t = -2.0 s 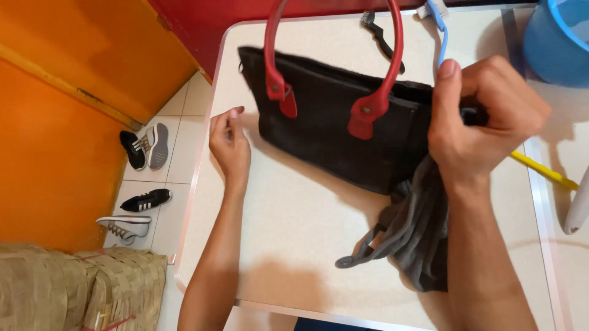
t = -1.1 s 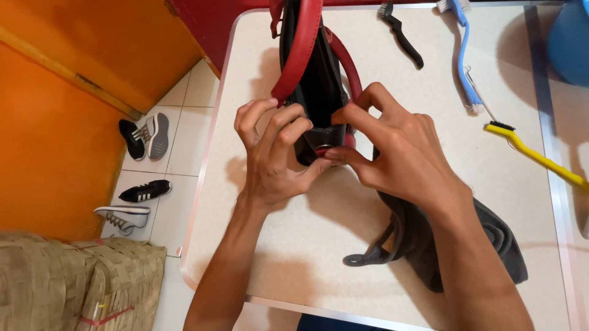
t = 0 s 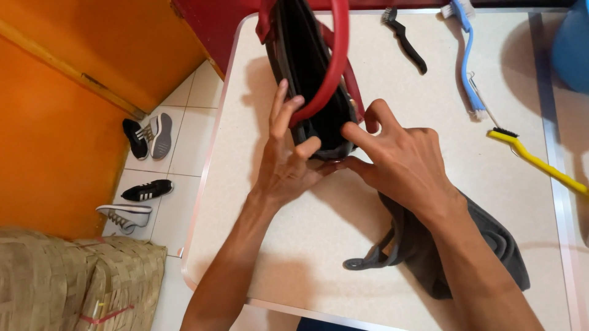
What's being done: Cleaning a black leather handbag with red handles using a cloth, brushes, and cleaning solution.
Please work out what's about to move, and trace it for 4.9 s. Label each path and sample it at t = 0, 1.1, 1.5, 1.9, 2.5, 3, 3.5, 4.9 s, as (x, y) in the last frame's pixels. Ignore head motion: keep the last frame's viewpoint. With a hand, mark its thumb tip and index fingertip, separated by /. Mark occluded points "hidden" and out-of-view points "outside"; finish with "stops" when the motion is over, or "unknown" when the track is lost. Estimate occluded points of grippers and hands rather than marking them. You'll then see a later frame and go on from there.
black handbag with red handles: (311, 83) (348, 83) (389, 85) (356, 96) (338, 100) (343, 103) (313, 122) (331, 135)
left hand: (346, 152)/(317, 141) (343, 152)/(305, 126) (315, 143)/(291, 117) (323, 140)/(336, 131) (354, 173)/(338, 138) (368, 178)/(351, 145) (330, 184)/(328, 183) (383, 197)/(377, 190)
right hand: (345, 153)/(355, 135) (345, 166)/(353, 175) (397, 128)/(409, 131) (379, 142)/(380, 112) (385, 109)/(379, 96) (386, 114)/(407, 80) (331, 166)/(332, 159) (379, 136)/(392, 105)

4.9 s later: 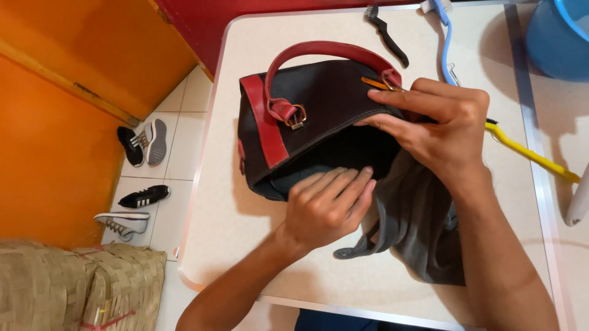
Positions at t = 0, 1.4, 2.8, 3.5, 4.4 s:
black handbag with red handles: (318, 124) (305, 104) (332, 110) stops
left hand: (369, 181)/(364, 175) (263, 117)/(264, 118) (333, 143)/(324, 143) stops
right hand: (363, 123)/(373, 92) (335, 157)/(315, 143) (356, 138)/(356, 128) (363, 137)/(364, 124) (362, 140)/(362, 128)

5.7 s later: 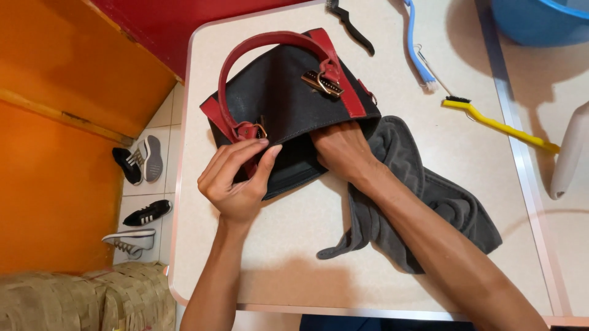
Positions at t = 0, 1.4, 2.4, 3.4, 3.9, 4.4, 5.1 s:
black handbag with red handles: (290, 110) (283, 107) (268, 110) (282, 116) (285, 112) (296, 114) (297, 115)
white-handled brush with grey head: (572, 143) (572, 143) (572, 143) (572, 143) outside (347, 155) (356, 169)
black and white spray bottle: hidden hidden (312, 145) (513, 162) outside stops
left hand: (277, 141)/(269, 144) (261, 135)/(250, 135) (280, 146)/(271, 145) (284, 146)/(272, 148) (277, 142)/(266, 143) (289, 143)/(281, 146) (299, 149)/(291, 155)

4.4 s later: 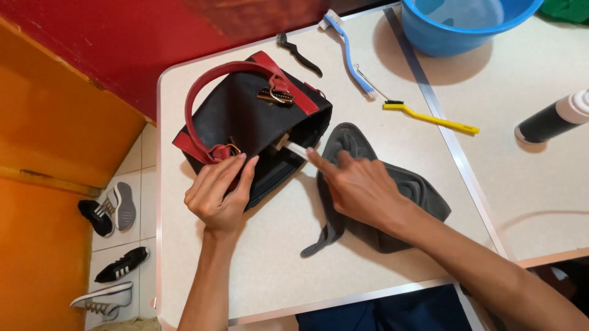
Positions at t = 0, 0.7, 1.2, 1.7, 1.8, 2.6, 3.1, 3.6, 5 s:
white-handled brush with grey head: (299, 151) (309, 160) (303, 150) (323, 122) (299, 166) outside (484, 33) (315, 128) (291, 163)
left hand: (253, 152)/(246, 156) (263, 156)/(256, 161) (266, 157)/(260, 163) (265, 156)/(260, 163) (267, 157)/(261, 163) (279, 169)/(267, 171) (273, 161)/(259, 165) (272, 156)/(263, 160) (257, 156)/(249, 162)
right hand: (335, 183)/(311, 155) (345, 181)/(324, 160) (327, 183)/(307, 155) (349, 174)/(327, 145) (339, 192)/(316, 165) (499, 21)/(481, 4) (502, 69)/(497, 46) (345, 171)/(321, 140) (325, 181)/(310, 167)

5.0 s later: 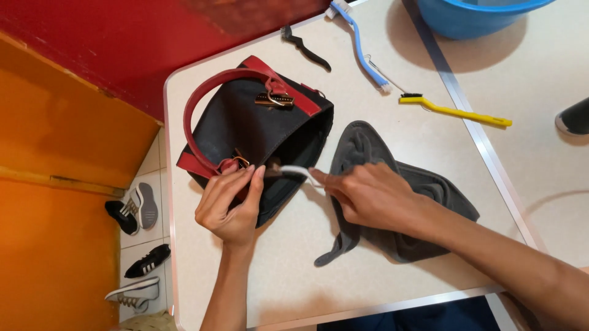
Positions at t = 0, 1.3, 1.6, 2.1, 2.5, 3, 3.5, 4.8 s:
black handbag with red handles: (258, 136) (265, 126) (262, 130) (261, 136) (264, 136) (267, 136) (269, 136) (281, 142)
white-handled brush with grey head: (299, 171) hidden (310, 147) (319, 113) (315, 134) (304, 164) (339, 125) (312, 176)
left hand: (263, 163)/(255, 171) (292, 183)/(281, 154) (271, 180)/(267, 152) (259, 178)/(245, 158) (262, 179)/(250, 159) (266, 179)/(254, 160) (274, 182)/(265, 162) (283, 186)/(275, 165)
right hand: (337, 185)/(320, 171) (331, 175)/(314, 160) (333, 162)/(317, 146) (335, 148)/(318, 126) (322, 156)/(312, 147) (338, 178)/(323, 163) (344, 160)/(329, 139) (340, 180)/(326, 166)

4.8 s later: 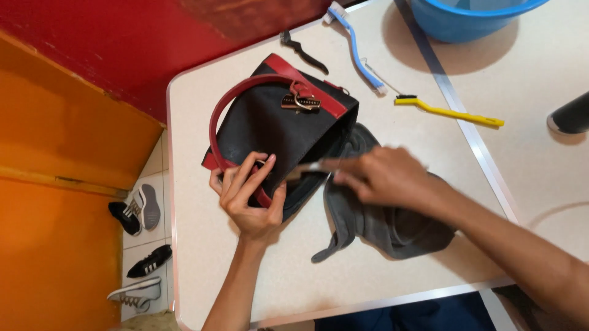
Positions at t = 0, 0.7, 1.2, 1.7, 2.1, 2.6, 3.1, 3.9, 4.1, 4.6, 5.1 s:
white-handled brush with grey head: (313, 167) (311, 163) (326, 142) (336, 154) (326, 140) (315, 150) (319, 152) (318, 143) (297, 157) (300, 162) (344, 123)
left hand: (284, 177)/(276, 156) (278, 176)/(271, 156) (278, 176)/(271, 158) (276, 173)/(270, 156) (278, 176)/(270, 156) (278, 176)/(270, 157) (281, 177)/(271, 157) (276, 175)/(267, 156) (271, 175)/(262, 155) (269, 173)/(259, 154) (277, 175)/(267, 155)
right hand: (340, 171)/(327, 158) (340, 171)/(329, 156) (336, 161)/(325, 145) (339, 166)/(318, 147) (340, 160)/(325, 144) (332, 172)/(323, 160) (327, 167)/(319, 155) (340, 159)/(339, 152) (314, 177)/(304, 167) (327, 169)/(326, 162) (346, 142)/(343, 131)

